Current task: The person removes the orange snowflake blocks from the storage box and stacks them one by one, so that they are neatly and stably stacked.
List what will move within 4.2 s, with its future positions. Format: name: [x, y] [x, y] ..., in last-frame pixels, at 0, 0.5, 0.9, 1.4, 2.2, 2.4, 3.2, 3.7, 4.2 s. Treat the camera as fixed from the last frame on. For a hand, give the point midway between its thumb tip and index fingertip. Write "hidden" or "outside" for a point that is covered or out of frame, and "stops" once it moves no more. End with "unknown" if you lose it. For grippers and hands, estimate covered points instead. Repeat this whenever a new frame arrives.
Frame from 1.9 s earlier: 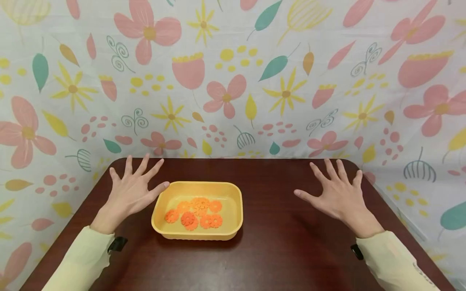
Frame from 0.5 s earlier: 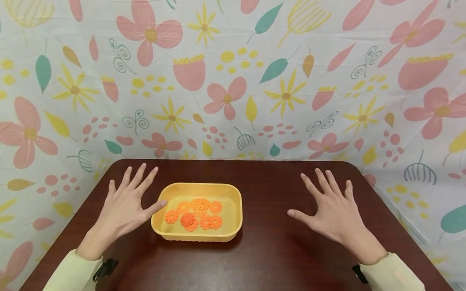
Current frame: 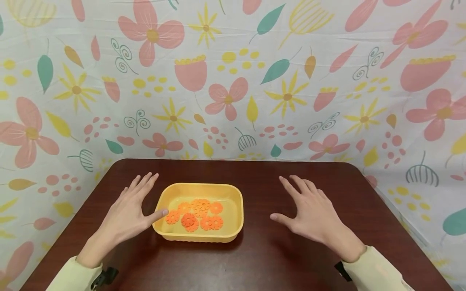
left hand: [170, 192] [170, 201] [171, 206] [174, 214] stops
right hand: [283, 196] [264, 199] [246, 203] [228, 208] [222, 218] [222, 218] [225, 221] [219, 219] [221, 219]

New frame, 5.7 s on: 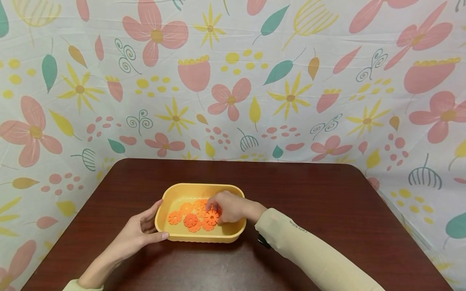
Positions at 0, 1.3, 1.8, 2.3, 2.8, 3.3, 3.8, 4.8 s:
orange snowflake block: [212, 217] [215, 209] [237, 194] [267, 195] [272, 199] [276, 203] stops
right hand: [221, 218] [224, 209] [246, 195] [276, 195] [281, 200] [284, 204] stops

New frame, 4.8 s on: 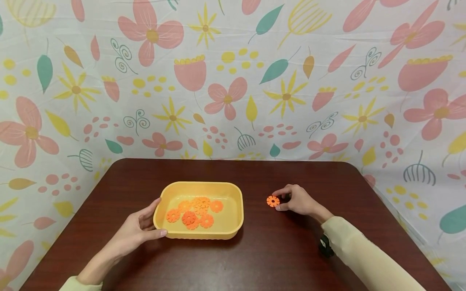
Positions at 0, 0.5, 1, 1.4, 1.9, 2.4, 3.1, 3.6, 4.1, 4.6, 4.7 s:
right hand: [282, 202] [282, 202] [278, 199] [267, 198] [246, 199] [225, 208] [215, 215] [213, 219] stops

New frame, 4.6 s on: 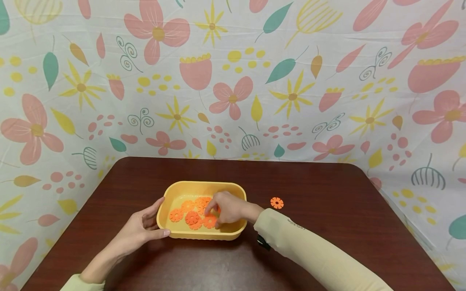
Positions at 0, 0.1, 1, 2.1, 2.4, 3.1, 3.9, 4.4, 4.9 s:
orange snowflake block: [210, 221] [210, 221] [210, 221] [210, 220] [210, 219] [210, 216] [227, 204] [244, 196] [267, 194]
right hand: [218, 223] [219, 222] [219, 222] [219, 221] [219, 221] [219, 217] [234, 205] [252, 198] [275, 195]

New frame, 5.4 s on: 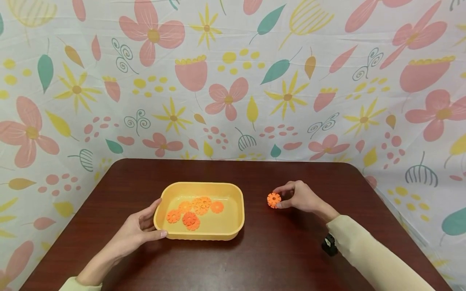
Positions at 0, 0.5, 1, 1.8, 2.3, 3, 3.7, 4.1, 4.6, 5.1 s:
right hand: [282, 200] [283, 202] [283, 203] [282, 202] [282, 202] [282, 203] [279, 198] [270, 196] [255, 198] [234, 203]

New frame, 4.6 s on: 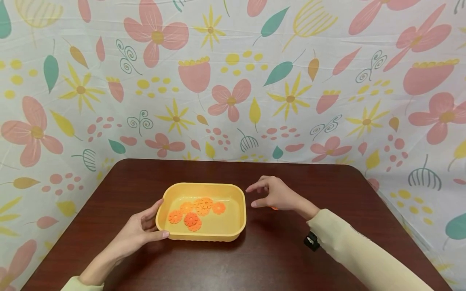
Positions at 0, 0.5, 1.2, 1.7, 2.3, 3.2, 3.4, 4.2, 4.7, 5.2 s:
right hand: [257, 199] [236, 204] [215, 214] [207, 221] [202, 222] [198, 220] [200, 221] stops

